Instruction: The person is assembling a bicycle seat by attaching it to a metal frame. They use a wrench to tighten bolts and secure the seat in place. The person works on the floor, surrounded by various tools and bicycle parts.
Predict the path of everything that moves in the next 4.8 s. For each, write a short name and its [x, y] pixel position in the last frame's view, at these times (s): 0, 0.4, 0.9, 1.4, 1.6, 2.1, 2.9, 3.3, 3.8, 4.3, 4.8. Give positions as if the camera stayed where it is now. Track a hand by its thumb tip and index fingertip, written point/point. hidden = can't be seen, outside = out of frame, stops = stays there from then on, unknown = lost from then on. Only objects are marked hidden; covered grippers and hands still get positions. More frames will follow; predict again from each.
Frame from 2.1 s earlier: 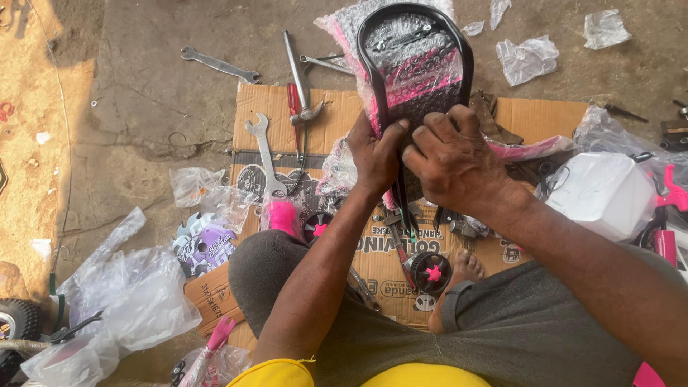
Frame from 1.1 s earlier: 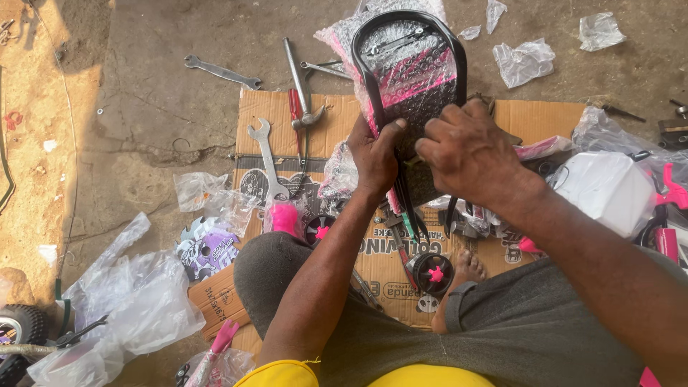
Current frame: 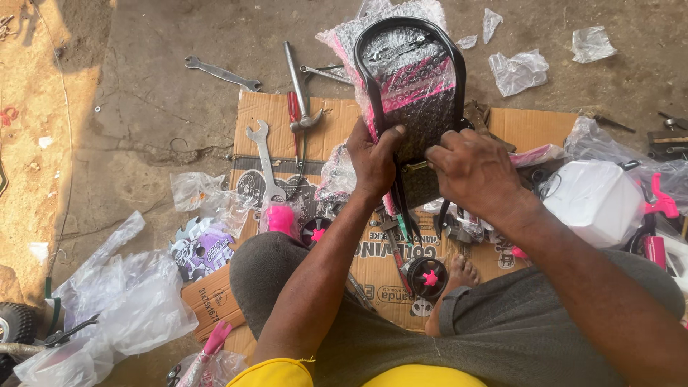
small brass-colored wrench: [421, 164] [407, 198] [421, 173] [420, 163] [421, 171] [425, 185] [402, 197] [408, 184] [416, 165] [410, 182] [413, 170]
left hand: [397, 127]/[392, 120] [391, 128]/[386, 121] [397, 129]/[392, 122] [392, 128]/[387, 122] [393, 131]/[388, 122] [396, 137]/[390, 127] [388, 136]/[385, 127] [399, 134]/[390, 123] [395, 132]/[388, 124] [394, 132]/[383, 116] [386, 129]/[376, 112]
right hand: [438, 162]/[437, 157] [413, 203]/[410, 209] [424, 171]/[426, 160] [428, 160]/[432, 150] [430, 170]/[434, 164] [431, 192]/[431, 185] [404, 203]/[397, 212] [432, 173]/[432, 173] [431, 160]/[430, 161] [415, 185]/[409, 186] [422, 177]/[425, 175]

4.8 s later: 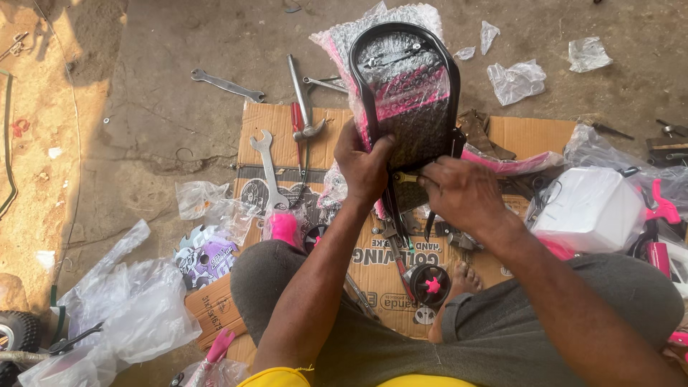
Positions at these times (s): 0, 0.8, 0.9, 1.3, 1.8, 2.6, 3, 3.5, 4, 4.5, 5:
bubble-wrapped pink and black seat on metal rack: [409, 108] [406, 110] [401, 108] [392, 119] [392, 110] [403, 103] [390, 121] [371, 126] [388, 113] [374, 118] [373, 110]
small brass-colored wrench: [414, 177] [411, 176] [407, 173] [396, 189] [396, 173] [519, 119] [551, 110] [431, 172] [419, 174] [408, 176] [407, 166]
left hand: [388, 137]/[378, 122] [384, 134]/[376, 122] [380, 133]/[372, 123] [370, 137]/[363, 130] [375, 134]/[366, 124] [374, 135]/[378, 132] [377, 155]/[378, 147] [368, 164]/[366, 156] [385, 158]/[386, 150] [371, 157]/[366, 155] [373, 155]/[369, 145]
right hand: [424, 184]/[426, 182] [421, 181]/[420, 173] [425, 174]/[420, 171] [398, 195]/[394, 197] [418, 177]/[413, 173] [522, 122]/[522, 121] [556, 115]/[546, 120] [447, 181]/[435, 166] [430, 167]/[422, 159] [410, 179]/[412, 184] [425, 163]/[424, 159]

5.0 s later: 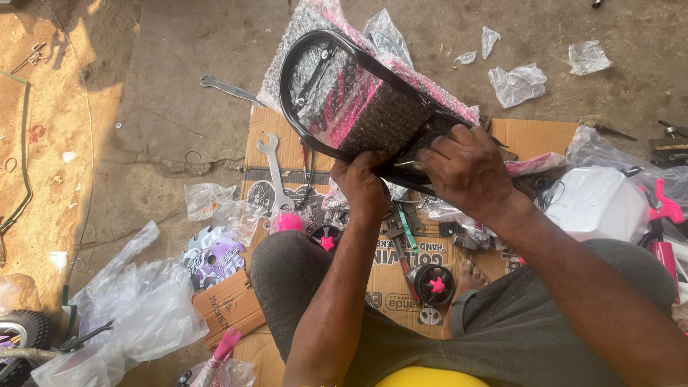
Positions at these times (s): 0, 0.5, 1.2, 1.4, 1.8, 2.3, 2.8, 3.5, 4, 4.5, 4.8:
bubble-wrapped pink and black seat on metal rack: [376, 111] [381, 120] [419, 137] [418, 135] [414, 133] [404, 132] [402, 126] [415, 136] [401, 141] [413, 125] [420, 126]
small brass-colored wrench: [410, 163] [422, 166] [459, 175] [452, 174] [450, 177] [437, 176] [435, 174] [432, 176] [426, 180] [449, 167] [460, 173]
left hand: [376, 154]/[372, 144] [382, 158]/[377, 152] [407, 161]/[414, 161] [405, 160]/[411, 160] [400, 160]/[402, 160] [393, 155]/[396, 152] [399, 151]/[385, 151] [402, 161]/[403, 161] [389, 160]/[392, 158] [400, 150]/[404, 149] [408, 153]/[414, 152]
right hand: [426, 160]/[426, 157] [436, 168]/[439, 164] [473, 174]/[475, 174] [469, 176]/[471, 177] [458, 180]/[459, 171] [445, 180]/[445, 180] [446, 183]/[448, 177] [455, 176]/[447, 172] [430, 182]/[431, 184] [437, 170]/[456, 175] [435, 173]/[454, 177]

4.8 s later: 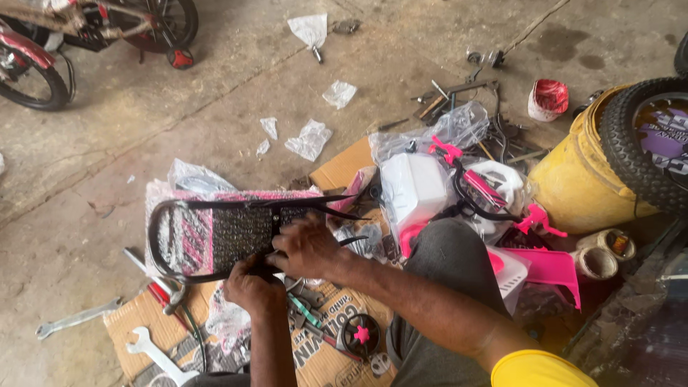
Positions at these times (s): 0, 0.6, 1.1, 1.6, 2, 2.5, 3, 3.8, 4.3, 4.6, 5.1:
bubble-wrapped pink and black seat on metal rack: [239, 234] [276, 223] [283, 209] [297, 204] [289, 211] [284, 207] [293, 206] [303, 202] [306, 202] [309, 200] [314, 198]
small brass-colored wrench: [291, 246] [313, 241] [308, 234] [319, 228] [316, 234] [321, 227] [324, 238] [327, 237] [332, 236] hidden hidden
left hand: [248, 260]/[251, 256] [279, 248]/[284, 244] [290, 235]/[294, 232] [272, 219]/[287, 219] [261, 228]/[275, 216] [260, 225]/[275, 214] [271, 220]/[282, 216] [282, 216]/[292, 215] [285, 217]/[294, 217] [296, 216]/[302, 216] [301, 216]/[306, 213]
right hand: [270, 263]/[289, 253] [304, 253]/[323, 242] [314, 232]/[318, 230] [337, 222]/[336, 224] [325, 233]/[325, 230] [328, 236]/[328, 224] [332, 239]/[333, 235] [326, 241]/[339, 239] [338, 236]/[342, 235] [342, 237]/[340, 235] [344, 237]/[344, 236]

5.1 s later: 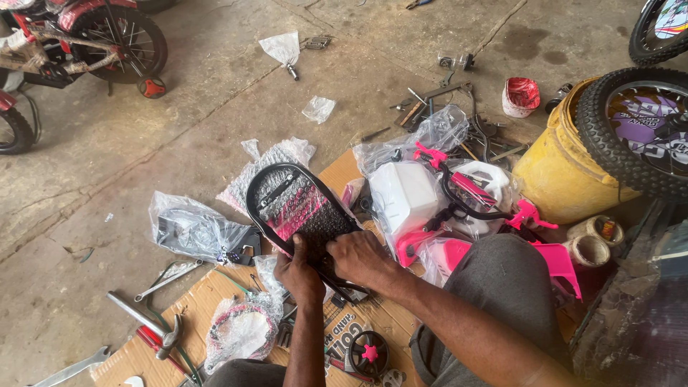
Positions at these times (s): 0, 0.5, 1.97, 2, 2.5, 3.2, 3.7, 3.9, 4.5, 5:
bubble-wrapped pink and black seat on metal rack: [306, 218] [299, 230] [327, 225] [325, 228] [335, 262] [325, 249] [323, 248] stops
left hand: [295, 237]/[300, 234] [273, 246]/[284, 244] [334, 270]/[328, 259] [325, 269]/[313, 254] [312, 259]/[275, 241] [298, 240]/[298, 248] [300, 238]/[296, 241] [300, 238]/[297, 243] [298, 240]/[294, 246] [295, 242]/[291, 248]
right hand: [341, 254]/[340, 253] [322, 262]/[327, 262] [338, 209]/[341, 203] [336, 212]/[340, 203] [331, 236]/[334, 231] [327, 265]/[322, 253] [328, 259]/[325, 249] [322, 254]/[329, 250] [324, 258]/[323, 249] [325, 261]/[319, 252]

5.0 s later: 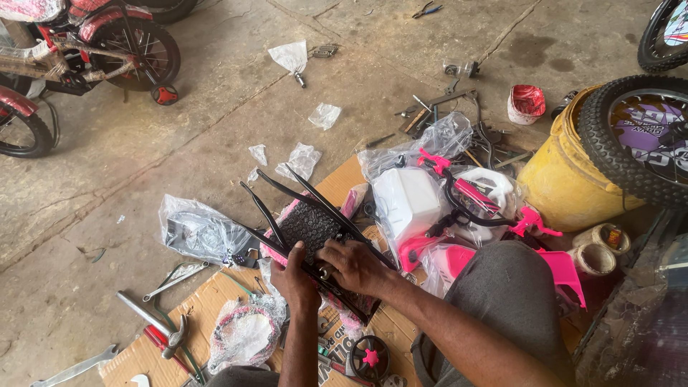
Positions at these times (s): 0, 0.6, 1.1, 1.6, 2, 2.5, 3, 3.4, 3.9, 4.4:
bubble-wrapped pink and black seat on metal rack: [320, 250] [318, 247] [322, 243] [324, 242] [317, 239] [329, 231] [331, 241] [324, 236] stops
small brass-colored wrench: [325, 271] [324, 260] [327, 264] [330, 268] [332, 271] [336, 245] [338, 257] [335, 260] hidden hidden
left hand: [298, 246]/[294, 251] [303, 246]/[294, 252] [305, 241]/[297, 244] [304, 240]/[296, 243] [296, 241]/[286, 246] [309, 232]/[302, 234] [309, 238]/[303, 237] [306, 236]/[295, 238] [316, 238]/[301, 241] [316, 240]/[302, 243]
right hand: [327, 265]/[320, 255] [321, 262]/[331, 254] [331, 255]/[339, 254] [326, 260]/[345, 255] [340, 271]/[341, 271] [350, 234]/[342, 237] [346, 249]/[351, 244] [345, 266]/[341, 262] [333, 262]/[334, 256] [348, 262]/[345, 263]

